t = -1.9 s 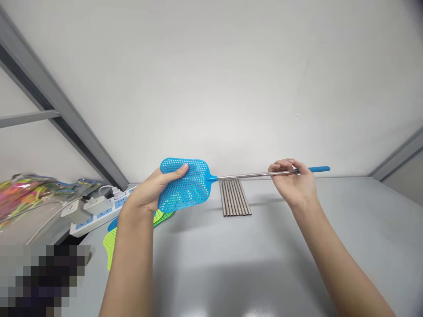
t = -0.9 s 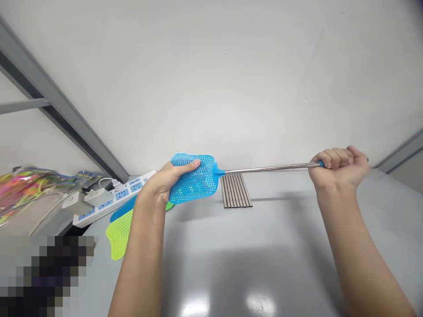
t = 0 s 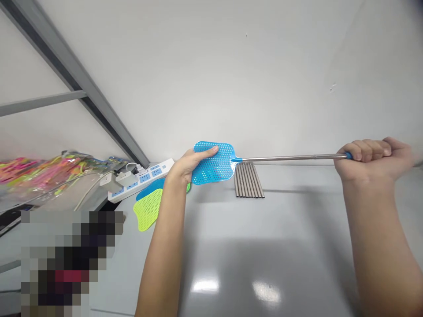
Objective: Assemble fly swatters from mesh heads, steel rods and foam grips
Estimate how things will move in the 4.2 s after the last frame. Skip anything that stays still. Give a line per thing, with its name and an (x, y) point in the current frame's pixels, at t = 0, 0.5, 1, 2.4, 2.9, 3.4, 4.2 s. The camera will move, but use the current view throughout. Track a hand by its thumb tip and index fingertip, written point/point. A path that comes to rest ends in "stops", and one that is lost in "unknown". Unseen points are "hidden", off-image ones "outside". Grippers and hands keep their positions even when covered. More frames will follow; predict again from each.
blue fly swatter with steel rod and blue grip: (235, 160) (229, 194) (220, 212) (228, 184) (223, 197) (212, 202) (214, 212)
left hand: (220, 149)/(219, 148) (289, 186)/(291, 176) (286, 180)/(283, 189) (276, 174)/(268, 186) (284, 179)/(282, 191) (281, 184)/(284, 199) (295, 183)/(286, 204)
right hand: (387, 145)/(387, 159) (342, 143)/(348, 155) (330, 134)/(336, 152) (402, 123)/(393, 145) outside outside outside/(401, 160)

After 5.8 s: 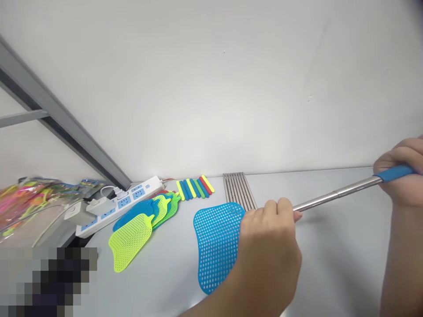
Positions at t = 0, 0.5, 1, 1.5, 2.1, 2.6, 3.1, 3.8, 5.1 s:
blue fly swatter with steel rod and blue grip: (238, 231) (233, 228) (223, 225) (211, 224) (202, 226) (203, 227) (205, 228) (222, 201) (269, 185)
left hand: (284, 220)/(291, 232) (279, 221)/(285, 228) (285, 210)/(276, 221) (277, 206)/(278, 201) (271, 206)/(273, 200) (274, 205)/(279, 203) (274, 205)/(274, 200) (282, 197)/(288, 203) (241, 175)/(219, 158)

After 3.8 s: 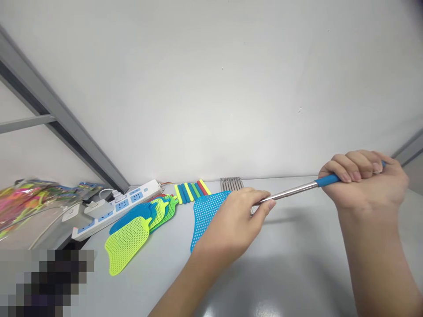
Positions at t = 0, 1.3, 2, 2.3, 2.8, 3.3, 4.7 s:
blue fly swatter with steel rod and blue grip: (218, 204) (262, 189) (261, 190) (263, 189) (266, 187) stops
left hand: (272, 200)/(278, 206) (235, 179)/(215, 163) (234, 178)/(216, 167) (236, 178)/(217, 167) (238, 175)/(218, 164) stops
right hand: (377, 160)/(376, 172) (418, 165)/(407, 182) (393, 167)/(386, 179) (390, 168)/(380, 179) (384, 168)/(377, 179) (380, 166)/(377, 175) (370, 167)/(372, 176)

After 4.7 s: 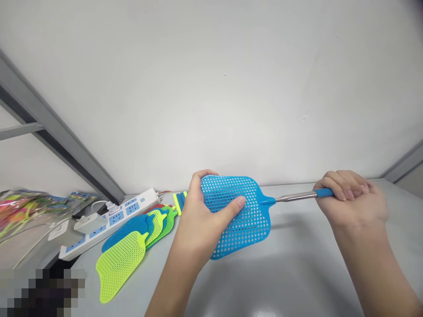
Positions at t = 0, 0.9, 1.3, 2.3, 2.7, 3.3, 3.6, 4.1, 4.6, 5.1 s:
blue fly swatter with steel rod and blue grip: (264, 202) (266, 200) (267, 201) (267, 205) (271, 204) (272, 204) (271, 203) (272, 205) (273, 205) (279, 203)
left hand: (241, 193)/(220, 178) (246, 189)/(224, 179) (246, 194)/(225, 182) (246, 198)/(223, 182) (249, 199)/(224, 182) (244, 205)/(221, 180) (246, 201)/(217, 176) (263, 210)/(237, 183) (253, 203)/(229, 179) (234, 190)/(248, 195)
right hand: (360, 185)/(363, 192) (365, 180)/(371, 192) (371, 184)/(373, 194) (384, 189)/(383, 198) (383, 189)/(382, 198) (396, 193)/(394, 202) (389, 190)/(388, 199) (391, 188)/(391, 196) (394, 188)/(393, 194) (391, 188)/(391, 193)

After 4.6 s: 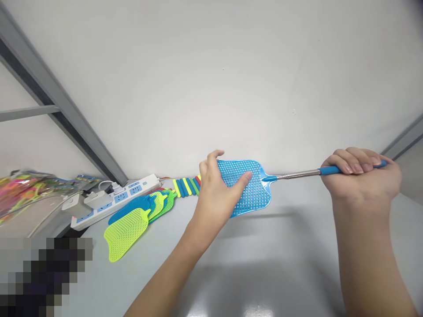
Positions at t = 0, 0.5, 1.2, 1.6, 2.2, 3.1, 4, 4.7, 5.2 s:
blue fly swatter with steel rod and blue grip: (267, 179) (272, 177) (274, 178) (274, 179) (247, 184) (291, 204) (280, 203) (264, 206) (282, 197)
left hand: (247, 174)/(227, 155) (231, 163)/(243, 167) (237, 165)/(246, 166) (230, 164)/(235, 168) (223, 173)/(222, 173) (272, 232)/(267, 221) (263, 236)/(261, 224) (243, 234)/(237, 220) (219, 216)/(224, 213)
right hand: (377, 160)/(376, 167) (375, 161)/(375, 167) (378, 158)/(379, 165) (376, 155)/(376, 161) (307, 164)/(305, 169) (319, 148)/(312, 147) (297, 153)/(290, 153) (274, 184)/(270, 184) (306, 197)/(302, 197)

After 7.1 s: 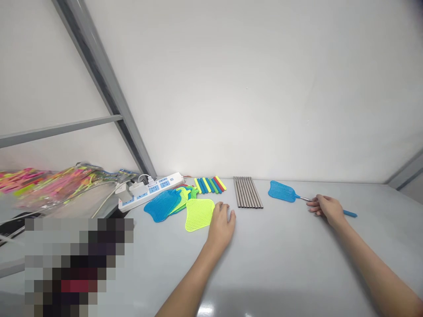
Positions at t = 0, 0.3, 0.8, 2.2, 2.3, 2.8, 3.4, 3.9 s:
blue fly swatter with steel rod and blue grip: (296, 196) (294, 192) (293, 188) (290, 184) stops
neon yellow mesh swatter head: (200, 214) (209, 216) (211, 217) (211, 217) (211, 217) (211, 216) (216, 215) (218, 215)
steel rod: (256, 192) (256, 192) (256, 192) (255, 192) (257, 192) (261, 193) (271, 194) (272, 195)
left hand: (232, 212)/(232, 208) (242, 218)/(243, 214) (243, 219)/(245, 217) (241, 215)/(245, 216) (240, 215)/(244, 215) (229, 209)/(232, 206) (229, 213)/(220, 204) (233, 215)/(222, 205)
right hand: (315, 200)/(314, 199) (310, 192)/(308, 195) (303, 184)/(300, 188) (265, 199)/(259, 197) (268, 198)/(262, 197) (272, 203)/(271, 197) (284, 201)/(282, 197) (286, 203)/(284, 199)

